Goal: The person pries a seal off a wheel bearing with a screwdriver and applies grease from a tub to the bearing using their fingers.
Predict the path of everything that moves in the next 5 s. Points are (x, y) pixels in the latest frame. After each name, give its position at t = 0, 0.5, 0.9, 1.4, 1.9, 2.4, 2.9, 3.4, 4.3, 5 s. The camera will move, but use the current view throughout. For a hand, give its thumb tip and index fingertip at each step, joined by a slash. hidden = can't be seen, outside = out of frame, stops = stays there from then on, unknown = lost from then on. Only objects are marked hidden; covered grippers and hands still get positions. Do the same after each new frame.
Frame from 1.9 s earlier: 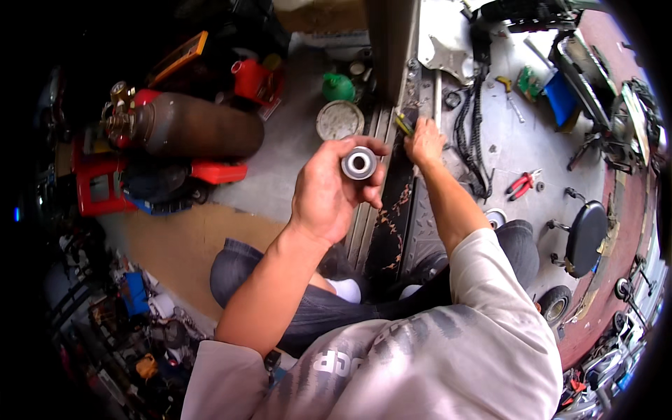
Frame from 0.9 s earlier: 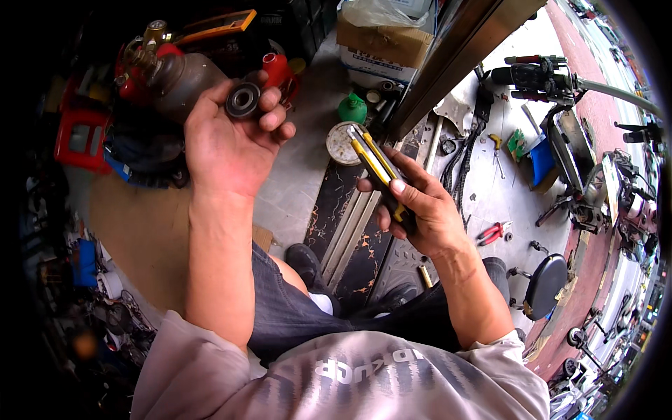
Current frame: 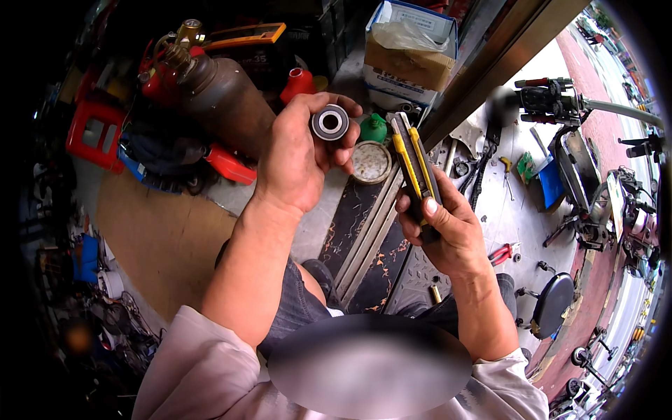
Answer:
metal ball bearing: (330, 123) (382, 142) (401, 162) (407, 166) (412, 162) (404, 164) (395, 158) (397, 156) (400, 165) (380, 165)
yellow and black utility knife: (416, 173) (448, 191) (438, 204) (439, 201) (436, 190) (427, 192) (425, 187) (435, 194) (463, 191) (368, 214)
black bearing seal ring: (330, 123) (382, 142) (401, 162) (407, 166) (412, 162) (404, 164) (395, 158) (397, 156) (448, 169) hidden
left hand: (319, 94)/(355, 111) (376, 112)/(407, 133) (403, 130)/(427, 158) (413, 135)/(429, 162) (405, 130)/(427, 155) (391, 137)/(418, 151) (383, 130)/(403, 142) (390, 124)/(409, 142) (386, 142)/(419, 161) (368, 142)/(379, 159)
right hand: (431, 197)/(412, 160) (454, 198)/(434, 159) (439, 199)/(419, 171) (436, 200)/(420, 166) (425, 204)/(429, 159) (416, 204)/(423, 158) (412, 198)/(423, 150) (425, 211)/(429, 158) (445, 177)/(448, 157) (373, 225)/(371, 213)

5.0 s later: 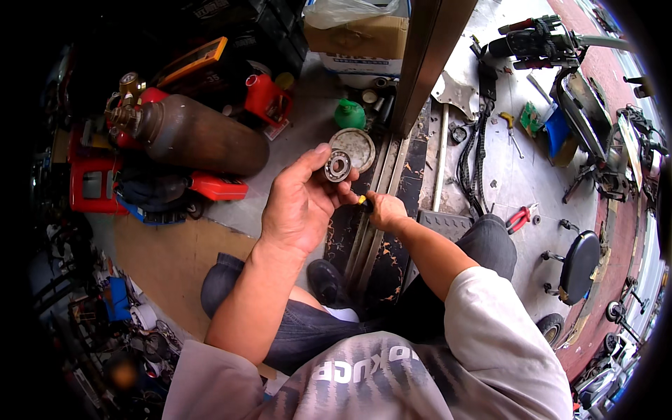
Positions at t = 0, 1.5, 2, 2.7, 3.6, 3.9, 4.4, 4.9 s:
metal ball bearing: (337, 166) hidden (215, 149) (153, 228) hidden hidden hidden (200, 157)
yellow and black utility knife: (366, 203) hidden hidden (396, 195) stops
tub of red grease: (353, 152) (353, 152) (343, 153) (309, 266) (329, 252) stops
round white tub lid: (352, 150) (352, 150) (345, 151) (306, 265) (317, 168) stops
left hand: (316, 145)/(335, 160) (139, 167)/(183, 132) (187, 156)/(231, 112) (130, 234)/(166, 189) (143, 211)/(181, 173) (153, 206)/(196, 178) (147, 192)/(190, 163) (167, 157)/(201, 135)
right hand: (373, 213)/(370, 201) (379, 169)/(391, 160) (336, 176)/(349, 126) (319, 283)/(300, 245) (325, 251)/(322, 234) (314, 273)/(322, 256) (317, 268)/(323, 256) (316, 265)/(330, 251)

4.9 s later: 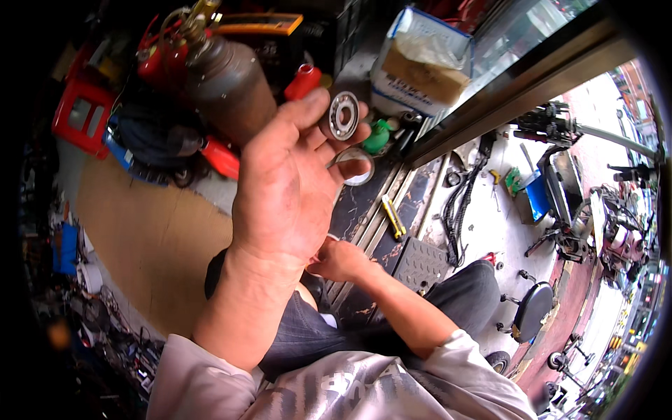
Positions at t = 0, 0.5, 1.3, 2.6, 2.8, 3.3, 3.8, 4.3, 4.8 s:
metal ball bearing: (343, 115) (475, 159) (491, 181) (490, 179) (489, 184) (489, 182) (488, 181) (501, 198) (499, 187)
left hand: (306, 93)/(348, 96) (450, 137)/(470, 147) (480, 175)/(489, 161) (484, 181)/(483, 157) (481, 181)/(483, 162) (480, 184)/(481, 159) (478, 183)/(477, 158) (491, 184)/(495, 179) (491, 181)/(498, 169)
right hand: (311, 265)/(324, 255) (522, 226)/(503, 188) (520, 214)/(501, 183) (521, 206)/(494, 175) (516, 208)/(497, 182) (509, 212)/(492, 185) (493, 207)/(521, 167) (496, 219)/(530, 169) (532, 237)/(523, 180)

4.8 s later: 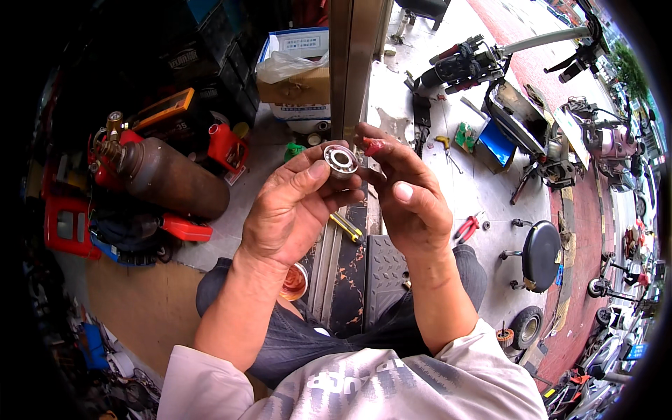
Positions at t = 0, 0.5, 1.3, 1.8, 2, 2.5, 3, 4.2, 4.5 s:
left hand: (313, 163)/(343, 143) (316, 166)/(343, 150) (317, 164)/(329, 150) (321, 169)/(333, 148) (323, 167)/(331, 147) (322, 165)/(321, 146) (320, 161)/(337, 149) (318, 160)/(318, 147) (333, 164)/(335, 152)
right hand: (401, 191)/(372, 138) (396, 190)/(361, 149) (362, 206)/(357, 168) (405, 189)/(358, 146) (398, 193)/(355, 148) (361, 211)/(358, 164) (354, 185)/(377, 132) (351, 195)/(350, 159) (381, 196)/(378, 156)

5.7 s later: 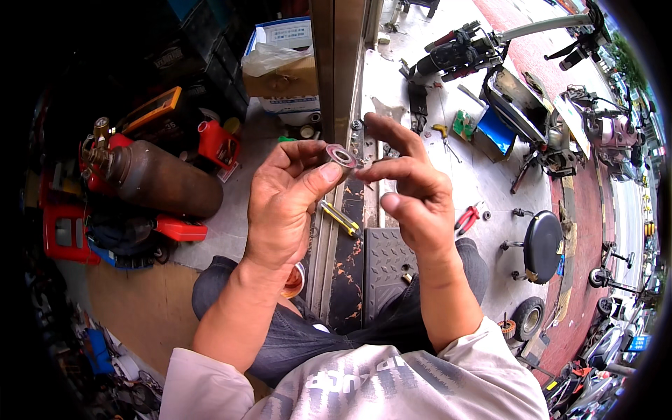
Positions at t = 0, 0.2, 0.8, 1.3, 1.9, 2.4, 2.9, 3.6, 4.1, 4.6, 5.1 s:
metal ball bearing: (341, 156) (339, 151) (335, 150) (338, 152) (350, 155) (349, 157) (345, 149) (332, 159) (322, 193) (320, 150) (326, 138)
left hand: (329, 166)/(323, 146) (327, 163)/(322, 141) (322, 161)/(315, 140) (329, 162)/(321, 143) (348, 168)/(329, 145) (355, 176)/(335, 149) (349, 160)/(328, 137) (338, 160)/(325, 152) (329, 172)/(321, 171) (298, 144)/(316, 135) (304, 140)/(330, 124)
right hand: (388, 205)/(365, 158) (413, 191)/(375, 127) (354, 214)/(354, 142) (384, 199)/(372, 154) (380, 205)/(364, 150) (389, 211)/(364, 155) (376, 210)/(374, 143) (358, 224)/(349, 178) (360, 229)/(347, 199) (408, 203)/(399, 133) (412, 201)/(388, 130)

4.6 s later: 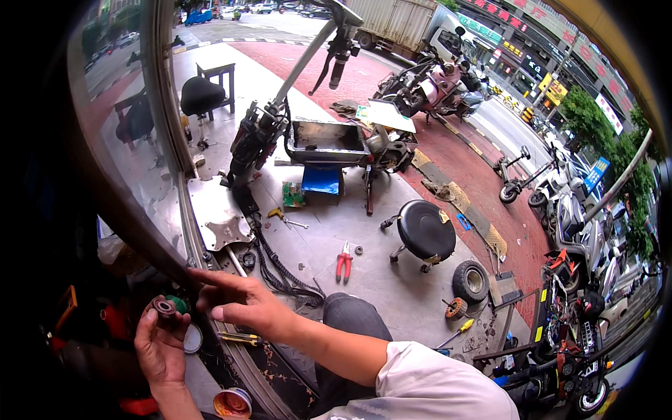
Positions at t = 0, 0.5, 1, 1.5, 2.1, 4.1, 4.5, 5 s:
metal ball bearing: (165, 308) (162, 298) (175, 302) (173, 300) (179, 300) hidden hidden (121, 322)
left hand: (149, 312)/(158, 298) (150, 308)/(160, 286) (163, 314)/(167, 288) (163, 310)/(167, 288) (177, 312)/(169, 291) (94, 363)/(100, 356) (98, 358)/(100, 346) (113, 335)/(112, 315)
right hand: (217, 318)/(191, 272) (219, 315)/(188, 272) (222, 320)/(182, 289) (219, 316)/(194, 290) (216, 330)/(190, 295) (255, 417)/(243, 404) outside/(245, 404) (181, 326)/(176, 322)

